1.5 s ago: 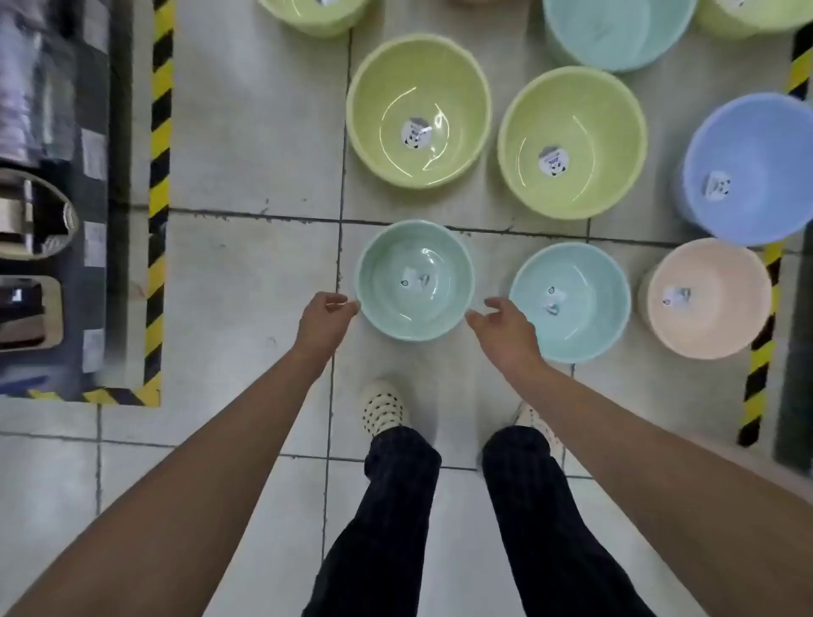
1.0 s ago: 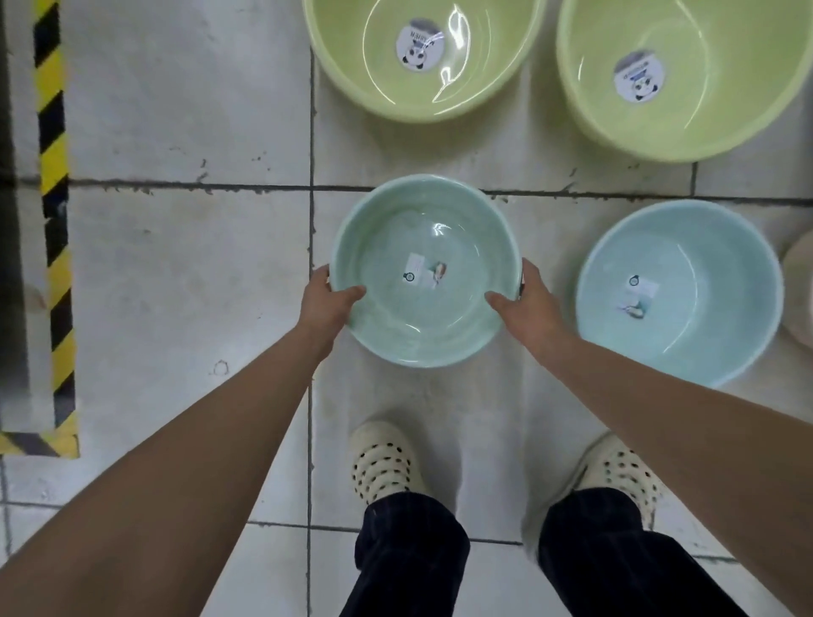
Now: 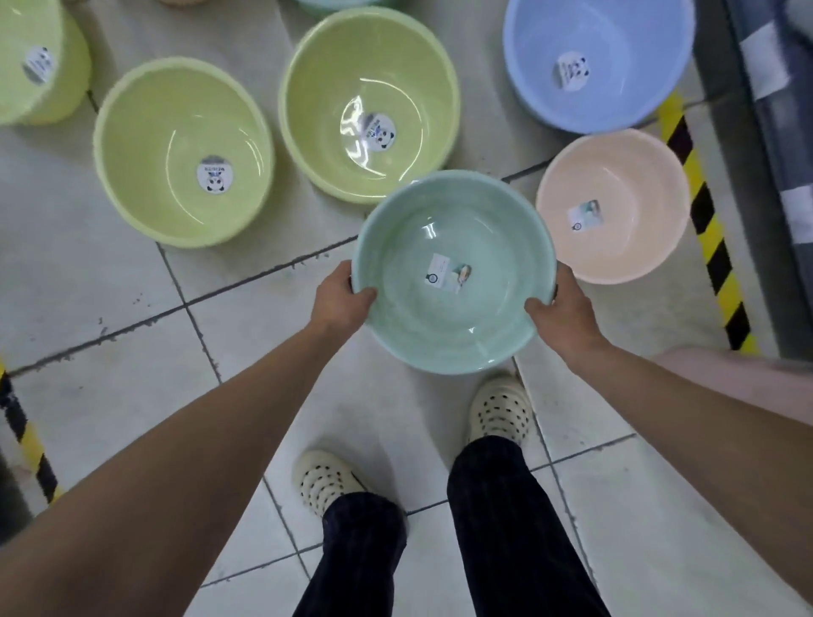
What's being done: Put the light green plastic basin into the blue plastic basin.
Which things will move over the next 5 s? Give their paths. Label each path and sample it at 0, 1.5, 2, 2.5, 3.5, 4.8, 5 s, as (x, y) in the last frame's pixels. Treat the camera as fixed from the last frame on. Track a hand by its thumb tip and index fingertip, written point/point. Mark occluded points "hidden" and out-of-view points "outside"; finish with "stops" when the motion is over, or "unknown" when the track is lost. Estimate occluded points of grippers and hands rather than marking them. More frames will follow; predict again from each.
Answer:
light green plastic basin: (453, 271) (525, 279) (680, 223) (632, 209) (629, 230) outside (614, 12)
left hand: (370, 293)/(367, 271) (440, 279)/(443, 257) (602, 173)/(598, 162) (567, 172)/(560, 175) (560, 188)/(558, 193) outside/(518, 3) (536, 17)/(527, 13)
right hand: (535, 303)/(540, 263) (601, 317)/(606, 286) (744, 292)/(751, 270) (672, 266)/(683, 251) (677, 286)/(699, 261) (706, 14)/(695, 8) (686, 41)/(684, 27)

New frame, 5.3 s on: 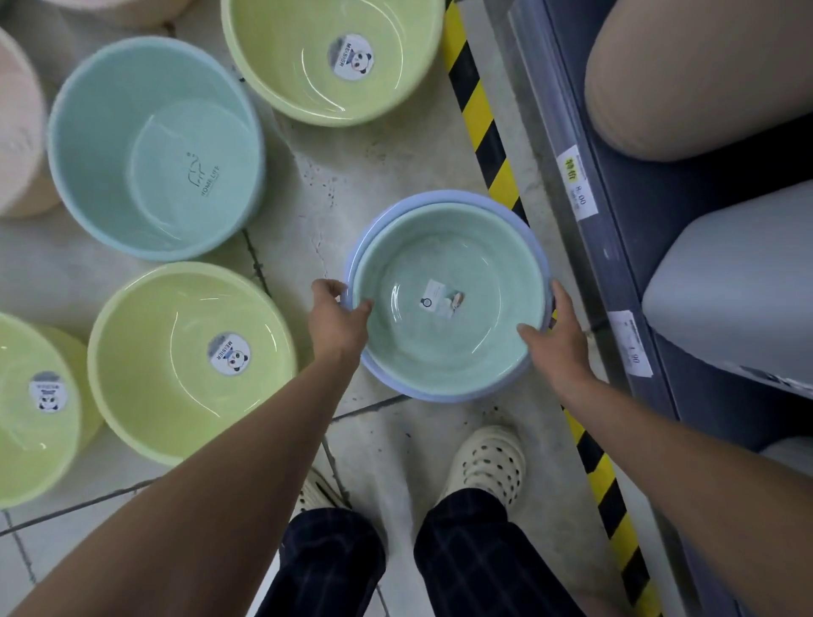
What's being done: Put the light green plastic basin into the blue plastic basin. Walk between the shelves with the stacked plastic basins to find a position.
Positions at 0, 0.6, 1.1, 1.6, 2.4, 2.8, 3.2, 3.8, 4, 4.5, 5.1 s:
light green plastic basin: (448, 299) (431, 287) (199, 332) (126, 398) (195, 380) (48, 446) outside outside outside outside outside
periwinkle blue plastic basin: (448, 296) (432, 288) (203, 331) (133, 397) (199, 378) (59, 443) outside outside outside outside outside
left hand: (369, 297)/(346, 290) (347, 289)/(324, 301) (87, 396)/(76, 408) (51, 474)/(53, 479) (147, 447)/(137, 447) outside outside outside outside outside outside
right hand: (522, 326)/(551, 280) (511, 299)/(534, 288) (301, 290)/(329, 253) (194, 343)/(212, 305) (248, 338)/(245, 298) (119, 374)/(120, 323) outside outside outside outside (22, 365)/(33, 324)

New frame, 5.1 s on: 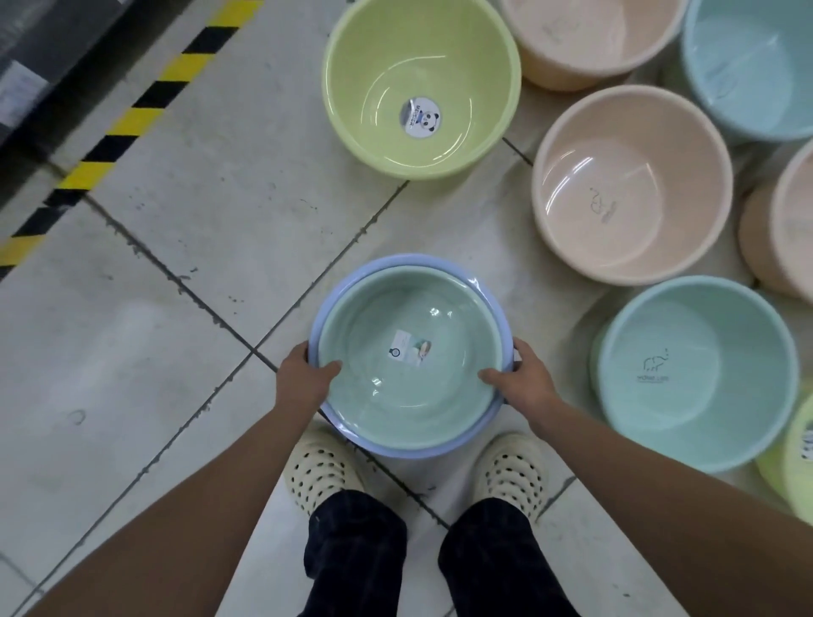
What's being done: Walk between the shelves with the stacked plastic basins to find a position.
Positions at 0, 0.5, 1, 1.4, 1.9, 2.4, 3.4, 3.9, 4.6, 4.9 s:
light green plastic basin: (410, 357) (417, 282) outside outside outside (415, 66) outside hidden outside outside
periwinkle blue plastic basin: (410, 356) (416, 290) outside outside outside (416, 65) outside hidden outside outside
left hand: (342, 363)/(327, 357) (297, 267)/(284, 281) outside outside outside (347, 22)/(349, 16) outside unknown
right hand: (479, 374)/(498, 341) (532, 295)/(562, 265) (617, 19)/(643, 28) outside (514, 51)/(531, 55) (470, 118)/(484, 108) outside unknown

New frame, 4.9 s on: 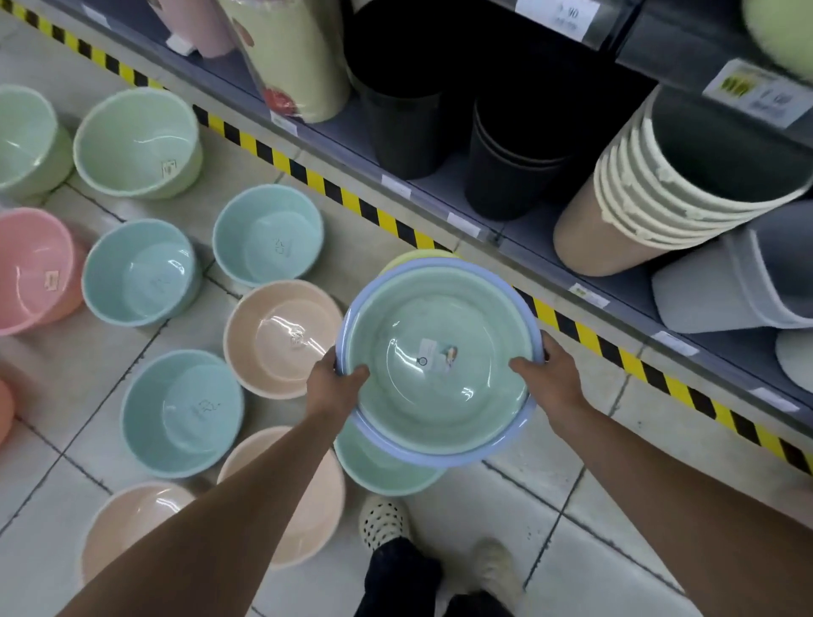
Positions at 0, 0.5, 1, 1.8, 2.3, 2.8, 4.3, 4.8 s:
light green plastic basin: (440, 360) (432, 309) (436, 296) (438, 310) (438, 302) (377, 401) (402, 443) (360, 464)
periwinkle blue plastic basin: (440, 363) (433, 311) (436, 297) (438, 311) (439, 303) (378, 402) (401, 442) (363, 466)
left hand: (362, 371)/(358, 356) (376, 319)/(370, 316) (392, 311)/(385, 304) (398, 325)/(393, 325) (392, 327)/(385, 330) (338, 457)/(334, 456) (380, 489)/(370, 481) (328, 528)/(319, 517)
right hand: (514, 363)/(516, 346) (484, 307)/(498, 288) (479, 291)/(486, 277) (480, 307)/(484, 301) (484, 290)/(485, 279) (419, 363)/(417, 346) (432, 410)/(419, 392) (391, 419)/(382, 402)

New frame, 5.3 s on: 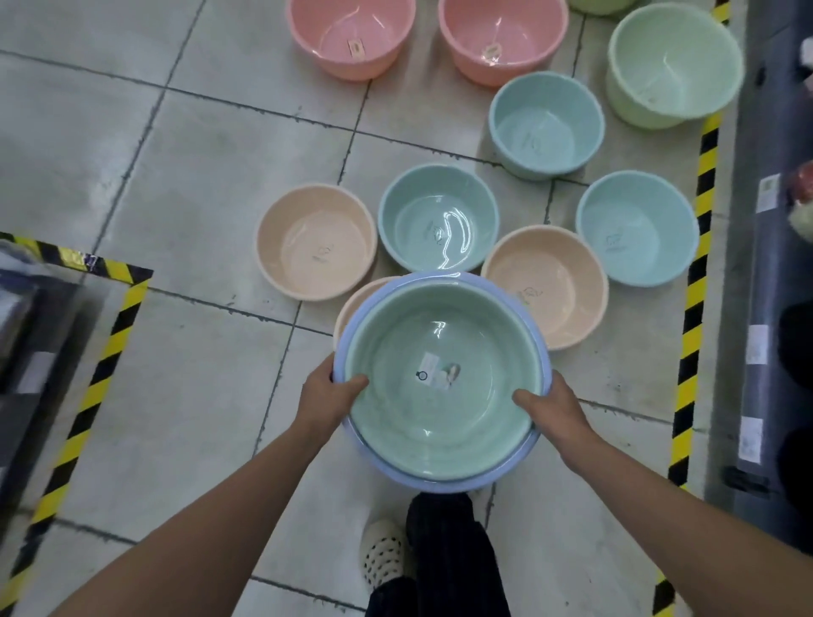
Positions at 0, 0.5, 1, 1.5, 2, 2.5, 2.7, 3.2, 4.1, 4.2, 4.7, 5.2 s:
light green plastic basin: (443, 380) (406, 342) (402, 349) (405, 351) (398, 337) (320, 234) (303, 206) (304, 212) (306, 239) (306, 238) (302, 161) (389, 126)
periwinkle blue plastic basin: (443, 382) (406, 342) (402, 347) (405, 350) (398, 339) (320, 236) (303, 209) (304, 213) (306, 239) (306, 238) (301, 163) (388, 128)
left hand: (365, 380)/(365, 362) (343, 354)/(334, 339) (346, 352)/(340, 341) (352, 354)/(350, 339) (340, 340)/(338, 330) (247, 235)/(251, 231) (229, 204)/(232, 203) (246, 219)/(244, 213) (260, 233)/(259, 230) (259, 238)/(257, 233) (245, 155)/(246, 153) (326, 99)/(332, 95)
right hand: (516, 396)/(515, 374) (464, 345)/(469, 325) (452, 359)/(456, 343) (448, 360)/(456, 343) (448, 341)/(450, 328) (384, 239)/(390, 223) (368, 214)/(373, 198) (356, 215)/(362, 210) (345, 248)/(350, 229) (347, 245)/(350, 224) (353, 169)/(358, 152) (437, 163)/(449, 145)

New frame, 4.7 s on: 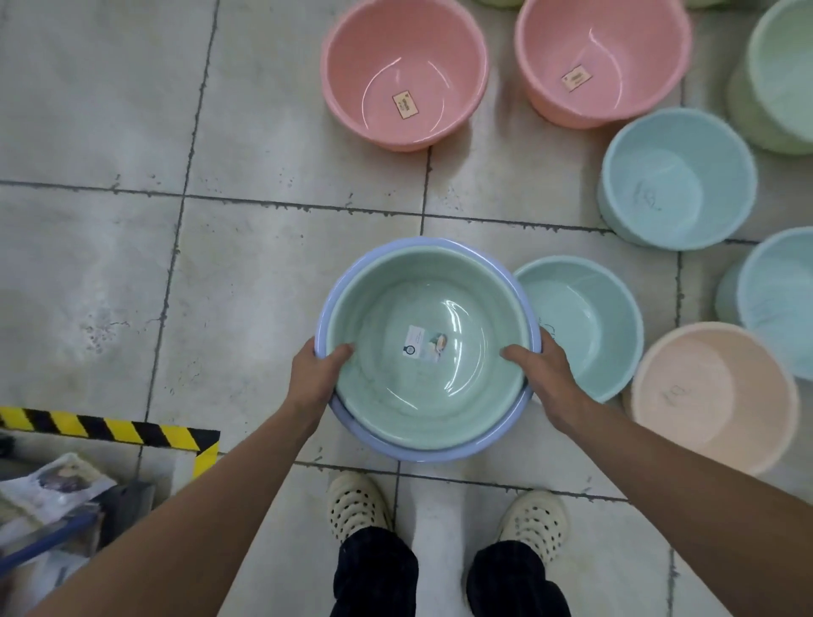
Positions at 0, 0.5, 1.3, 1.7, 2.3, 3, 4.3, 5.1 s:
light green plastic basin: (428, 347) (575, 318) (630, 334) (599, 329) (583, 313) (601, 300) (749, 419) (804, 432)
periwinkle blue plastic basin: (428, 350) (575, 321) (629, 335) (599, 329) (583, 313) (599, 302) (746, 421) (800, 434)
left hand: (349, 348)/(346, 341) (474, 288)/(477, 275) (566, 283)/(570, 269) (548, 282)/(554, 271) (534, 270)/(540, 262) (555, 256)/(547, 242) (732, 354)/(715, 339) (781, 370)/(776, 351)
right hand: (503, 351)/(506, 327) (661, 368)/(672, 337) (680, 392)/(702, 382) (635, 384)/(649, 374) (621, 365)/(633, 354) (644, 351)/(659, 337) (780, 478)/(800, 477) outside

